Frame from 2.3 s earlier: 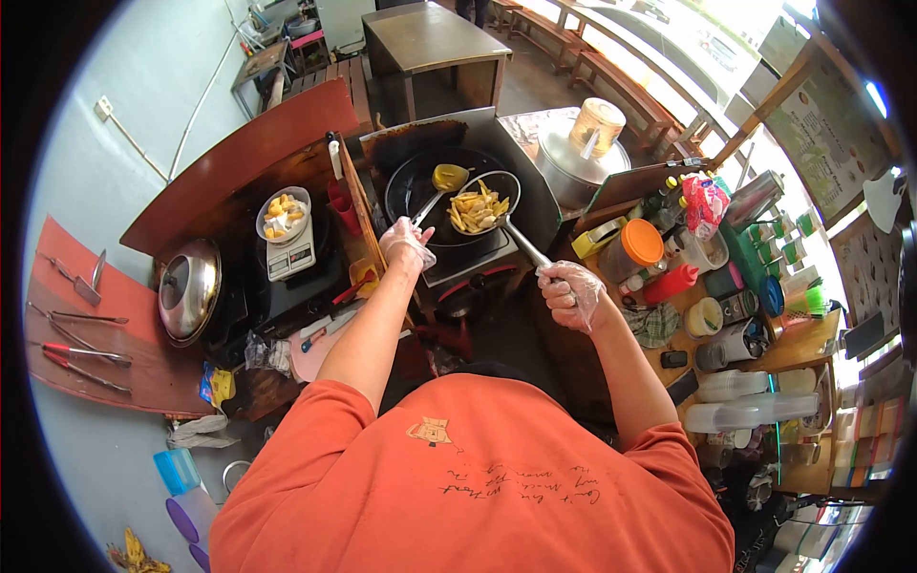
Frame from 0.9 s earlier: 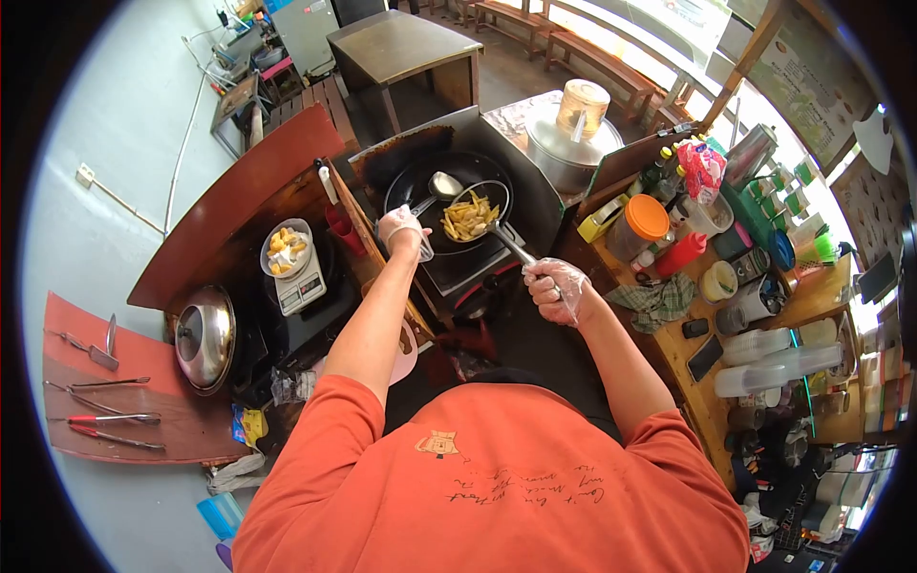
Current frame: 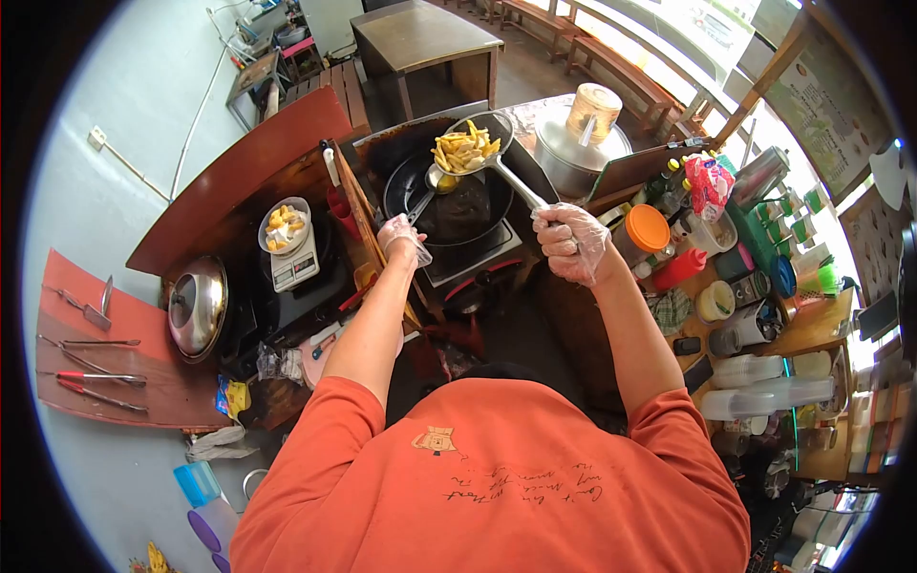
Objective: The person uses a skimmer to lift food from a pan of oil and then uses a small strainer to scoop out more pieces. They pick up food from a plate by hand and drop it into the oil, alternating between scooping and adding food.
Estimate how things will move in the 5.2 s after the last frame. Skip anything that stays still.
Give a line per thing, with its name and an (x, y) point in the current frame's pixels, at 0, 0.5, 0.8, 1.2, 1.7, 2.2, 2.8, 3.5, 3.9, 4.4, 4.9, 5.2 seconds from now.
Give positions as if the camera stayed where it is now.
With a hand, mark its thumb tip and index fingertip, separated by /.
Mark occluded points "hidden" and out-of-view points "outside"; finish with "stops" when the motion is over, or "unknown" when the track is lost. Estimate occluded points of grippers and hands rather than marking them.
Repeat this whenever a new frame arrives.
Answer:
large wire skimmer with steel handle: (480, 148) (499, 182) (487, 196) (459, 204) (444, 201) (422, 209) (417, 215) stops
metal ladle with pink handle: (426, 199) (431, 194) (422, 189) (399, 197) (410, 239) (422, 236) stops
small fine-mesh strainer: (107, 297) (107, 297) (107, 297) (107, 297) (107, 297) (107, 297) (107, 297) (107, 297) (107, 297) (99, 280) (108, 272) (94, 263)
flat metal hand grater: (96, 317) (96, 317) (96, 317) (96, 317) (96, 317) (96, 317) (88, 308) (106, 349) (101, 355) stops
left hand: (402, 209)/(409, 214) (406, 208)/(410, 216) (398, 210)/(404, 212) (384, 226)/(384, 225) (367, 238)/(365, 255) (98, 312)/(92, 322) (93, 324)/(97, 327) (110, 355)/(116, 357) (113, 311)/(123, 315) (99, 286)/(100, 284) (98, 285)/(98, 287) (84, 279)/(84, 283)
right hand: (541, 208)/(554, 219) (564, 235)/(574, 246) (548, 237)/(560, 245) (530, 245)/(537, 253) (515, 255)/(513, 265) (465, 263)/(469, 275) (454, 267)/(453, 277) (449, 270)/(445, 282) (458, 274)/(445, 283) (456, 283)/(443, 296) stops

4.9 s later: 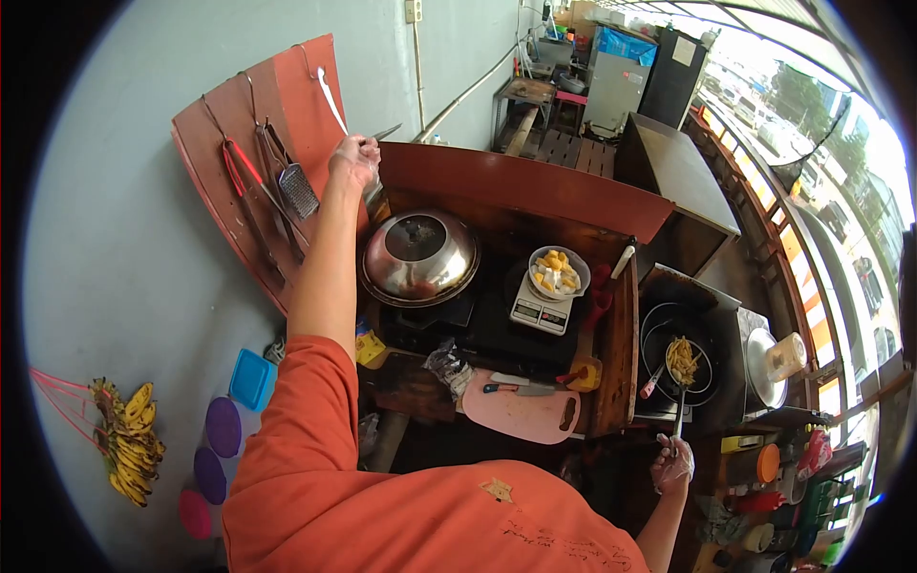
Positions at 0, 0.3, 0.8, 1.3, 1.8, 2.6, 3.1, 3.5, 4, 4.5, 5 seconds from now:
large wire skimmer with steel handle: (686, 372) (686, 370) (701, 372) (710, 374) (710, 376) (704, 362) (699, 360) (702, 360) (707, 363) (736, 349) (751, 353)
metal ladle with pink handle: (656, 377) (656, 377) (656, 377) (656, 377) (656, 377) (656, 377) (656, 377) (658, 380) (662, 350) stops
small fine-mesh strainer: (381, 135) (380, 111) (578, 332) (640, 428) (640, 419) (619, 394) (600, 394) (574, 393) (606, 390) (713, 372) (703, 384)
left hand: (365, 134)/(364, 136) (358, 110)/(356, 113) (564, 340)/(564, 350) (627, 398)/(625, 368) (613, 369)/(612, 375) (590, 373)/(589, 376) (571, 371)/(570, 375) (543, 366)/(540, 369) (581, 350)/(580, 360) (696, 372)/(702, 364) (691, 400)/(697, 389)
right hand: (678, 434)/(666, 435) (679, 434)/(666, 435) (701, 419)/(693, 422) (643, 425)/(637, 423) (705, 422)/(694, 424) (662, 417)/(666, 425) (670, 399)/(651, 406) (678, 398)/(675, 403) (683, 419)/(679, 427) (719, 426)/(717, 439) (739, 422)/(742, 432)

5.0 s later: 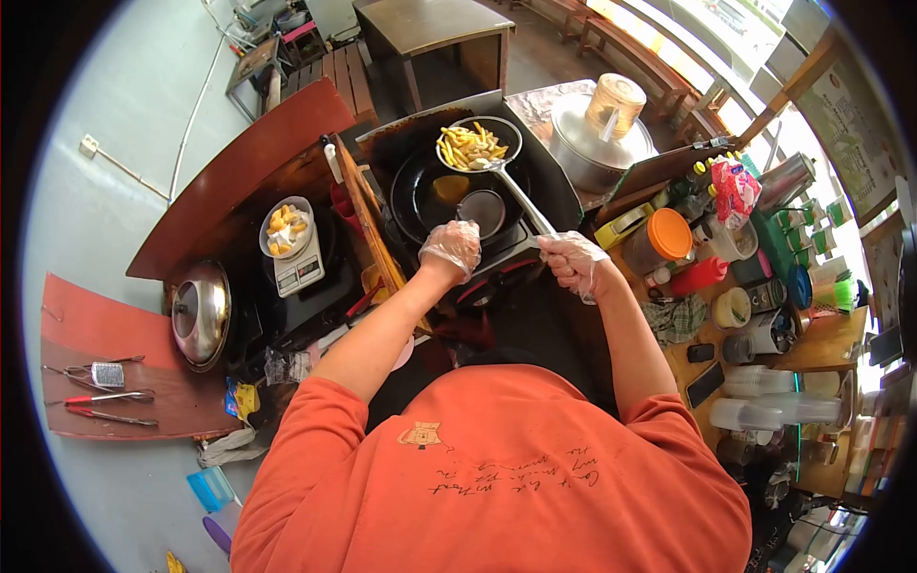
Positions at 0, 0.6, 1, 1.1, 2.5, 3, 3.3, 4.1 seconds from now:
large wire skimmer with steel handle: (483, 149) (495, 141) (494, 139) (493, 141) (508, 145) stops
small fine-mesh strainer: (480, 213) (443, 174) (473, 196) (481, 209) (488, 210) (473, 202) (460, 189) (496, 209)
left hand: (470, 244)/(470, 226) (449, 205)/(446, 203) (453, 211)/(451, 210) (450, 218)/(449, 216) (473, 203)/(463, 210) (462, 207)/(459, 207) (462, 210)/(466, 207) (466, 200)/(461, 211)

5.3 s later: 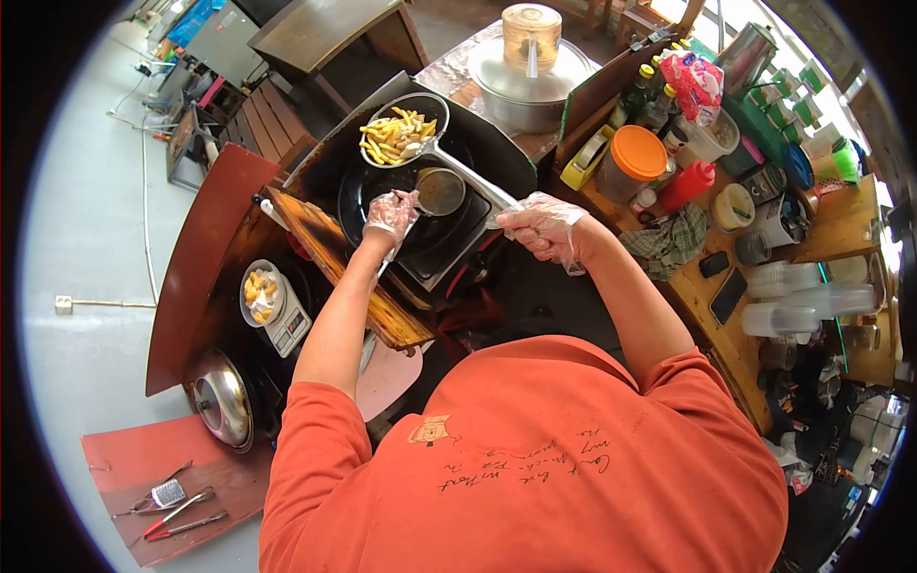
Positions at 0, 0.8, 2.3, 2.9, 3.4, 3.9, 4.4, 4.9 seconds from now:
small fine-mesh strainer: (438, 192) (388, 195) (379, 191) (422, 192) (388, 184) (443, 198) (387, 189) (400, 196)
left hand: (416, 191)/(412, 203) (396, 200)/(392, 197) (374, 194)/(371, 199) (423, 224)/(430, 218) (409, 203)/(405, 203) (421, 201)/(420, 213) (377, 199)/(370, 208) (391, 217)/(388, 213)

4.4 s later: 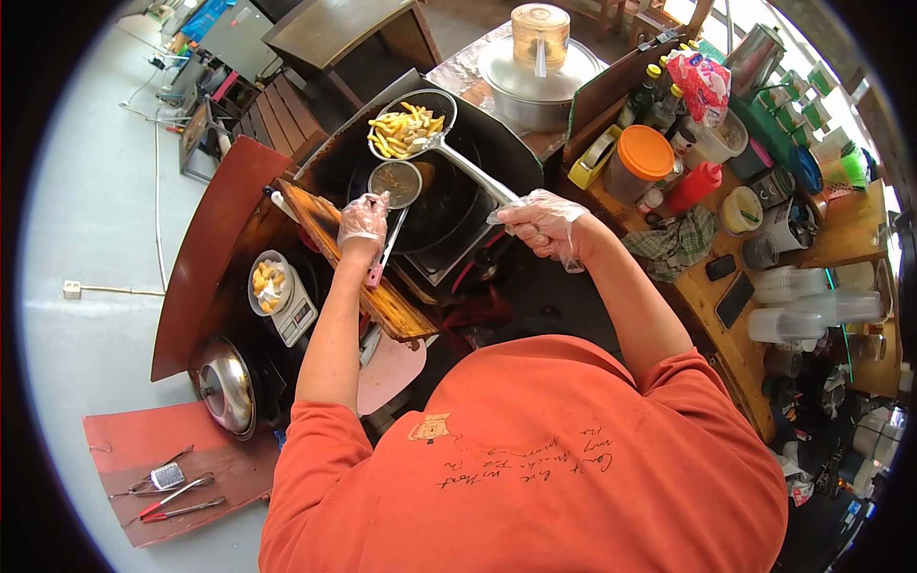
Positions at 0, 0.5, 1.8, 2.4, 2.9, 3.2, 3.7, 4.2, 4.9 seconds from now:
large wire skimmer with steel handle: (425, 127) (429, 127) (438, 126) (417, 147) (411, 171) (412, 171) (403, 169) (383, 187) (368, 212)
small fine-mesh strainer: (394, 183) (407, 190) (447, 197) (351, 185) (362, 218) (375, 221) (400, 218) (400, 224) (390, 234)
left hand: (384, 192)/(377, 201) (397, 210)/(394, 207) (417, 199)/(420, 211) (336, 208)/(337, 216) (368, 261)/(358, 239) (373, 253)/(373, 245) (399, 257)/(400, 250) (405, 263)/(404, 256) (382, 263)/(391, 241)

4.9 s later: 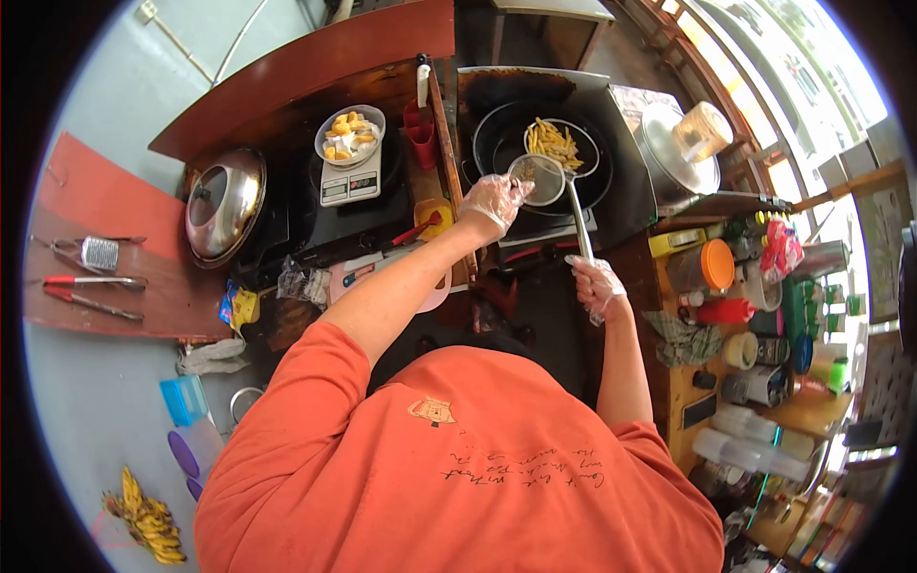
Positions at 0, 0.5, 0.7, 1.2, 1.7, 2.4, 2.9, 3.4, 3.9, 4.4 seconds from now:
large wire skimmer with steel handle: (565, 153) (552, 161) (553, 166) (551, 246) stops
small fine-mesh strainer: (536, 180) (533, 184) (536, 186) (547, 214) (526, 331) (489, 324) (485, 316) (486, 312) (482, 309) (508, 321)
left hand: (511, 197)/(529, 186) (511, 187)/(521, 179) (508, 193)/(525, 184) (518, 217)/(516, 217) (472, 330)/(476, 337) (453, 330)/(463, 331) (443, 320)/(452, 319) (442, 316)/(456, 316) (434, 317)/(448, 316) (466, 321)/(475, 325)
right hand: (575, 255)/(585, 267) (553, 253)/(553, 266) (564, 255)/(555, 265) (595, 296)/(580, 309) (587, 374)/(585, 383) (609, 423)/(608, 432) (600, 421)/(601, 430) (601, 423)/(601, 432) (602, 421)/(602, 430) (606, 416)/(606, 425)

